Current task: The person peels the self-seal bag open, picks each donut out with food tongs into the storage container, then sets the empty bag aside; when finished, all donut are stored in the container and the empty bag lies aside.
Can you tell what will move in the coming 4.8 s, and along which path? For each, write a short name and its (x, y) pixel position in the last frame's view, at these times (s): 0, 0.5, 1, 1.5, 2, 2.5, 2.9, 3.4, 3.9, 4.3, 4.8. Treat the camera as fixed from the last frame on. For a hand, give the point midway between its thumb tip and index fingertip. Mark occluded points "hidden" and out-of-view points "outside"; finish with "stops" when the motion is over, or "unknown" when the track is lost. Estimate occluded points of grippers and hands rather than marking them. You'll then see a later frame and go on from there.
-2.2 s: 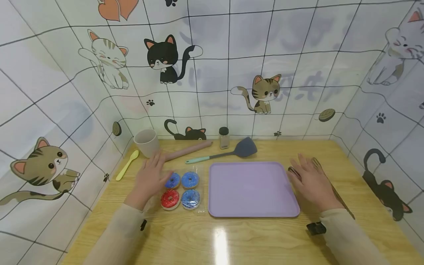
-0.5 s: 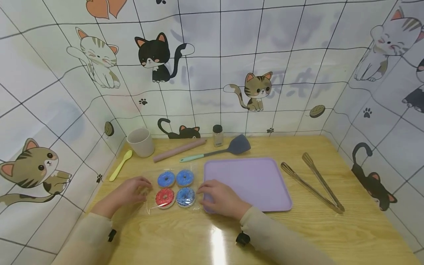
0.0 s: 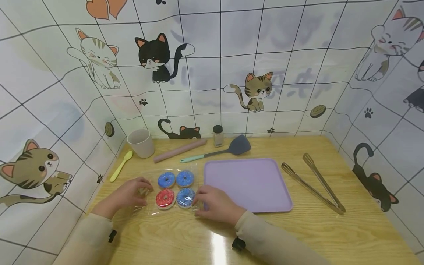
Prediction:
right hand: (197, 210) (196, 209) (198, 207) (201, 203) (207, 203) (202, 192) (196, 192) (197, 195) (204, 193) stops

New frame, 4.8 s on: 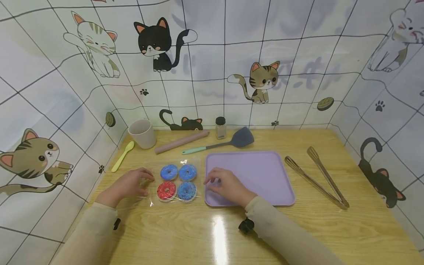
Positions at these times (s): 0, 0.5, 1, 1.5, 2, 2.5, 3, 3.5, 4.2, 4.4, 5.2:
right hand: (209, 187) (203, 178) (202, 176) (206, 177) (211, 179) (209, 173) (202, 170) (202, 172) (206, 171) (209, 171) (211, 172)

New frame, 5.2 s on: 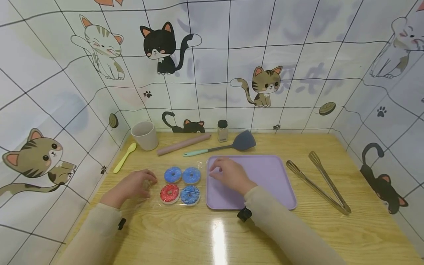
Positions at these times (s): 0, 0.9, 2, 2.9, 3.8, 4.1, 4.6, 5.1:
left hand: (156, 190) (179, 176) (196, 181) (190, 174) (190, 176) stops
right hand: (213, 174) (212, 189) (212, 194) (216, 191) (272, 183) (294, 183) (322, 178) (324, 182)

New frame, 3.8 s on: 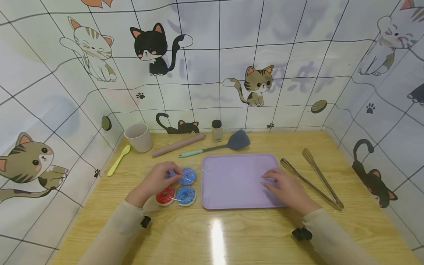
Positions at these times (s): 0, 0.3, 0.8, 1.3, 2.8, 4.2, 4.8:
metal food tongs: (318, 181) (318, 181) (317, 182) (317, 181) (291, 171) (225, 178) (220, 178)
right hand: (266, 182) (287, 181) (315, 175) (317, 179) (294, 173) (227, 179) (221, 178)

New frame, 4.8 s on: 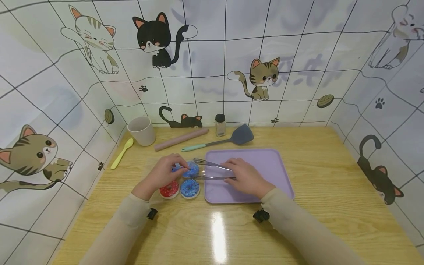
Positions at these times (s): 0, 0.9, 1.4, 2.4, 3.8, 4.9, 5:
metal food tongs: (224, 173) (233, 172) (254, 172) (293, 171) (272, 171) (226, 177) (226, 177)
blue frosted donut: (190, 169) (200, 167) (220, 165) (260, 158) stops
right hand: (225, 173) (236, 172) (256, 173) (296, 173) (274, 173) (232, 177) (232, 177)

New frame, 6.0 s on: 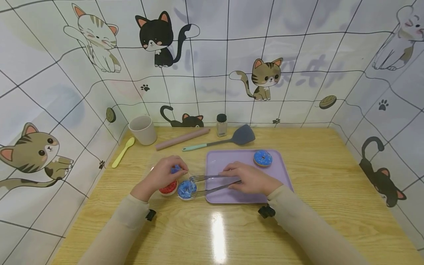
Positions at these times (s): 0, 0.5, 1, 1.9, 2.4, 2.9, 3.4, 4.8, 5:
metal food tongs: (221, 182) (225, 181) (234, 179) (266, 169) (265, 166) (265, 166) (264, 168) (228, 184) (221, 184)
blue donut with dark sprinkles: (187, 189) (190, 186) (199, 179) (229, 161) stops
right hand: (226, 182) (228, 181) (240, 180) (269, 171) (269, 167) (269, 167) (267, 169) (232, 184) (226, 184)

